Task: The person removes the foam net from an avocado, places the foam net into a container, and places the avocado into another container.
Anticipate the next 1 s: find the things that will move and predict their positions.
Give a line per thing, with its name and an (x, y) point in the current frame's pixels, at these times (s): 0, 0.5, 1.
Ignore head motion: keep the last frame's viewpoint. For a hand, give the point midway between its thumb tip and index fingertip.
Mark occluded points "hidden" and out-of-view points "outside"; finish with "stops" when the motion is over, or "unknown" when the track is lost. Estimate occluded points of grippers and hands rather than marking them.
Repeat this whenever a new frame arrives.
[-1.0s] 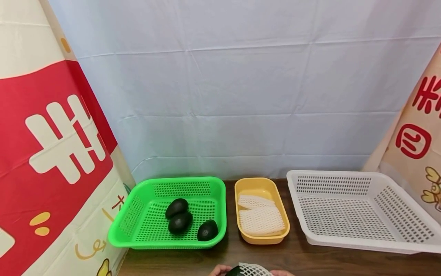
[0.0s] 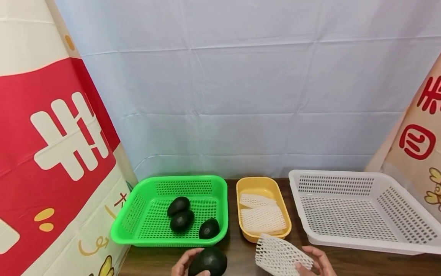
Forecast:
dark green avocado: (208, 263) (189, 245) (181, 235)
white foam net: (281, 257) (278, 238) (274, 225)
left hand: (211, 256) (190, 239) (186, 227)
right hand: (304, 252) (300, 234) (297, 222)

